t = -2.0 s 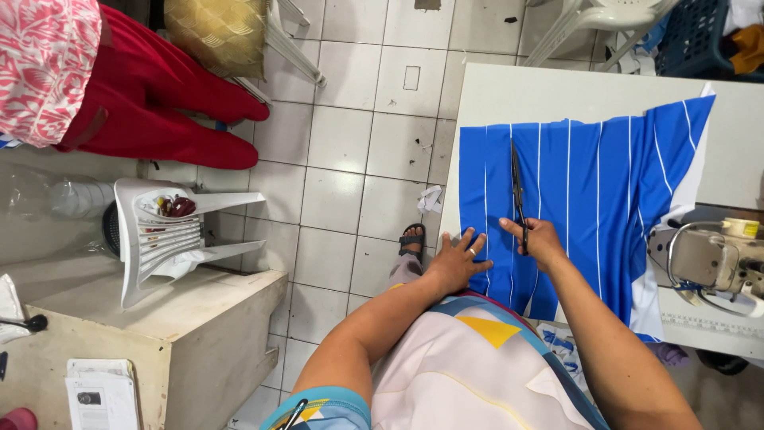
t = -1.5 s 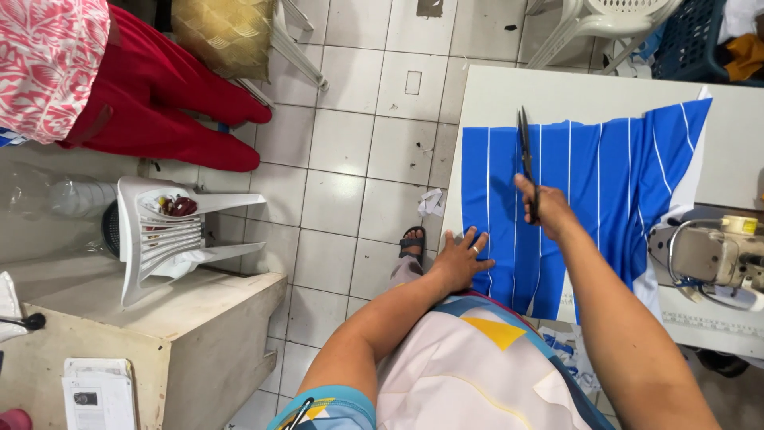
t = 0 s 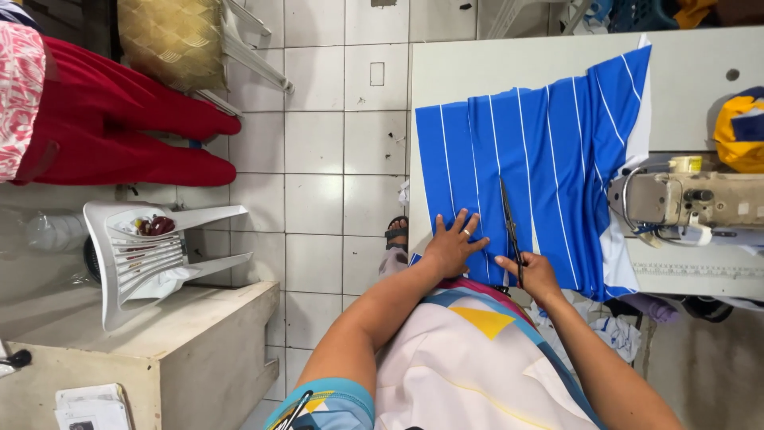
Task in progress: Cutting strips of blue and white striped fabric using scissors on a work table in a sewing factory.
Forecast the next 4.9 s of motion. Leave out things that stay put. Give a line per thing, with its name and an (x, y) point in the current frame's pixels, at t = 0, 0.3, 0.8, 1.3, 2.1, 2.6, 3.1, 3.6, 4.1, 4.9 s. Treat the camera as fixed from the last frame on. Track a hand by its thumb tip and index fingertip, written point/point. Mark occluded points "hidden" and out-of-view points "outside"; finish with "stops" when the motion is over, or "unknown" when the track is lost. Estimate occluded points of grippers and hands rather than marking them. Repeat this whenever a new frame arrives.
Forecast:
black scissors: (511, 233) (508, 206) (504, 182) (501, 161) (503, 132) (561, 299) (541, 241) (538, 201) (532, 175) (530, 131)
blue and white striped fabric panel: (537, 185) (537, 184) (538, 177) (539, 170) (540, 172) (549, 188) (550, 187) (553, 183) stops
left hand: (466, 270)/(485, 242) (465, 268)/(485, 242) (463, 266)/(483, 243) (462, 264)/(483, 242) (466, 267)/(483, 243) (499, 274)/(517, 236) (495, 273)/(513, 241) (494, 273)/(512, 241) (491, 270)/(510, 240) (475, 280)/(511, 241)
right hand: (492, 255)/(512, 271) (490, 226)/(506, 244) (487, 203)/(507, 220) (486, 182)/(506, 201) (493, 146)/(507, 171) (559, 326)/(571, 343) (523, 262)/(539, 281) (517, 222)/(535, 240) (513, 199)/(533, 214) (507, 154)/(530, 169)

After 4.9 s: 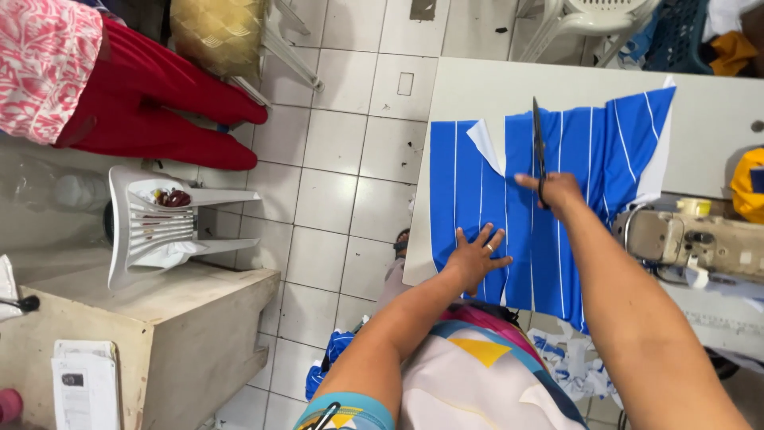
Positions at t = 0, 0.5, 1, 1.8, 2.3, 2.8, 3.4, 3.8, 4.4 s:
black scissors: (540, 153) (545, 285) (603, 322) (706, 389) (692, 304) (694, 291) stops
blue and white striped fabric panel: (559, 203) (586, 210) (586, 210) (586, 210) (574, 200) (526, 181) (568, 75) (614, 60) (528, 163)
bunch of cut blue fabric strips: (477, 209) (479, 208) (482, 240) outside outside outside hidden hidden hidden
left hand: (468, 294)/(509, 260) (454, 281)/(485, 260) (538, 296)/(548, 291) outside (537, 231)/(528, 165) (442, 239)/(403, 216) (440, 15)/(437, 28) (424, 31)/(429, 25) (430, 209)/(425, 207)
right hand: (515, 173)/(537, 191) (528, 304)/(529, 326) unknown

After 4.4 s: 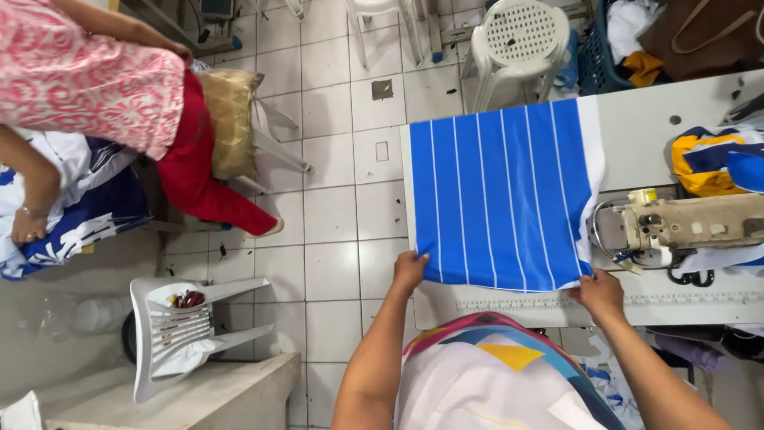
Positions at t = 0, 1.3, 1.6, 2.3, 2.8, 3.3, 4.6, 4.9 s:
black scissors: (690, 276) hidden hidden (455, 339) (449, 320) (443, 288) (438, 207) (436, 185)
blue and white striped fabric panel: (504, 197) (502, 202) (502, 202) (502, 213) (505, 213) (509, 207) (516, 199) (515, 196)
left hand: (430, 256)/(425, 255) (409, 315)/(405, 313) (393, 318)/(392, 305) (418, 339)/(432, 307) (417, 337)/(434, 308) (417, 337)/(432, 308) (416, 319)/(429, 302) (416, 321)/(428, 304)

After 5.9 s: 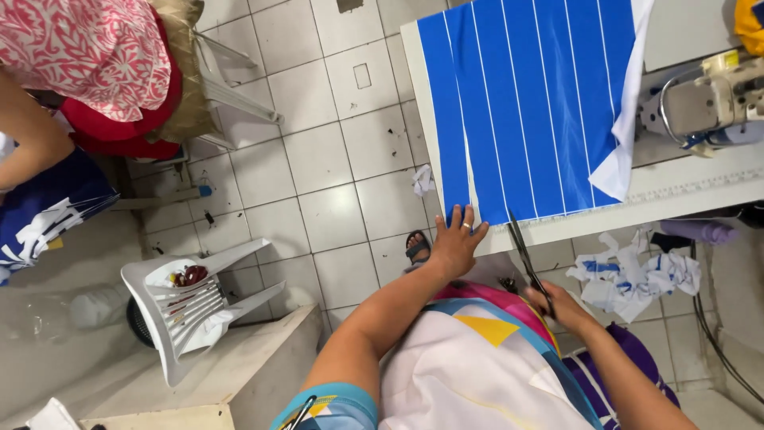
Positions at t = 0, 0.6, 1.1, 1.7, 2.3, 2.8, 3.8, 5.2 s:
black scissors: (526, 260) (514, 225) (509, 196) (506, 149) (497, 108) (493, 85) (541, 249) (536, 167)
blue and white striped fabric panel: (531, 107) (534, 110) (538, 101) (544, 97) (549, 95) (551, 95) (531, 107) (540, 95)
left hand: (473, 259)/(485, 225) (474, 263)/(487, 228) (475, 262)/(487, 228) (471, 257)/(485, 229) (471, 254)/(484, 231) (467, 254)/(483, 232) (493, 253)/(509, 220) (493, 252)/(509, 221)
right hand: (520, 292)/(529, 305) (495, 253)/(512, 269) (495, 221)/(512, 237) (491, 166)/(507, 186) (481, 127)/(502, 144) (476, 105)/(498, 122) (526, 273)/(536, 286) (518, 195)/(538, 211)

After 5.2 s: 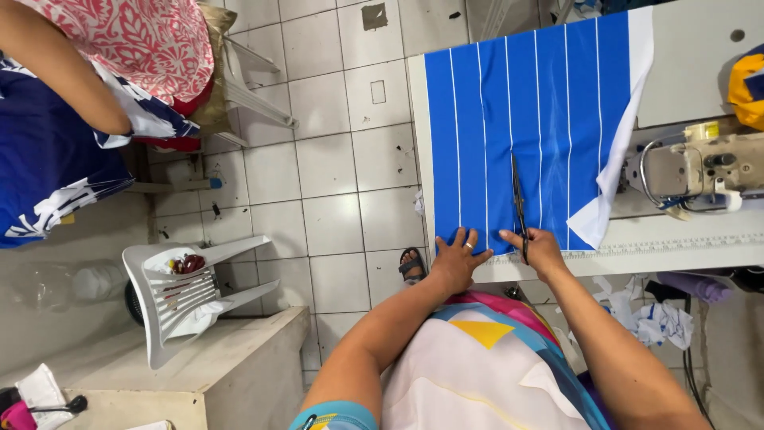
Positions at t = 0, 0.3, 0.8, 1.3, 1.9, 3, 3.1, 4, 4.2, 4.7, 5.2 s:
black scissors: (519, 205) (520, 181) (521, 152) (519, 127) (578, 277) (548, 264) (550, 263) (548, 198) (549, 180) (548, 153) (546, 123)
left hand: (471, 281)/(490, 253) (473, 279)/(489, 253) (474, 274)/(489, 254) (482, 275)/(492, 253) (501, 271)/(515, 240) (498, 282)/(521, 251) (498, 282)/(521, 250) (501, 280)/(520, 250) (498, 278)/(518, 252) (497, 271)/(516, 251) (499, 268)/(516, 251)
right hand: (499, 229)/(518, 247) (501, 199)/(517, 220) (502, 170)/(521, 188) (501, 145)/(519, 163) (583, 305)/(604, 318) (526, 285)/(540, 302) (529, 285)/(542, 302) (530, 217)/(544, 237) (528, 202)/(546, 219) (530, 171)/(547, 188) (527, 142)/(544, 163)

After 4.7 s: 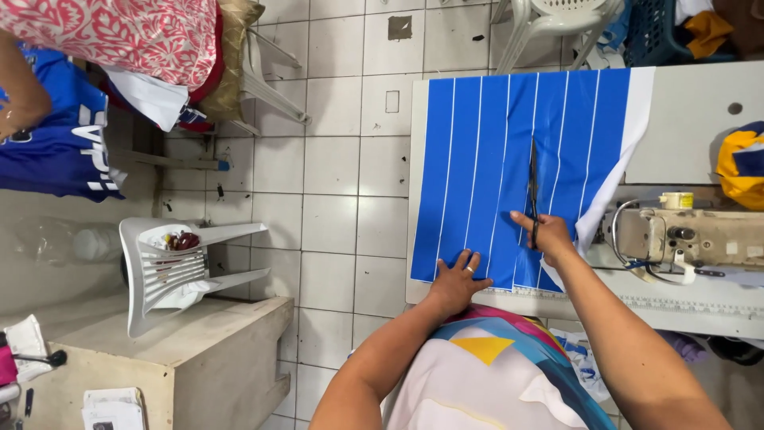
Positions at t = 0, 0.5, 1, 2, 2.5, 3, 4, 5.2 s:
black scissors: (532, 193) (534, 165) (539, 164) (566, 299) (575, 325) (554, 304) (453, 245) (456, 183)
blue and white striped fabric panel: (525, 179) (529, 177) (525, 179) (534, 190) (535, 206) (535, 204) (518, 202) (529, 202)
left hand: (467, 300)/(489, 283) (470, 297)/(489, 283) (473, 297)/(490, 282) (481, 300)/(484, 293) (499, 290)/(509, 255) (502, 297)/(508, 259) (426, 277)/(438, 243) (421, 276)/(437, 245)
right hand: (513, 208)/(528, 227) (513, 181)/(527, 203) (526, 176)/(534, 204) (582, 347)/(589, 331) (558, 351)/(571, 355) (548, 336)/(565, 349) (440, 262)/(446, 281) (437, 196)/(451, 218)

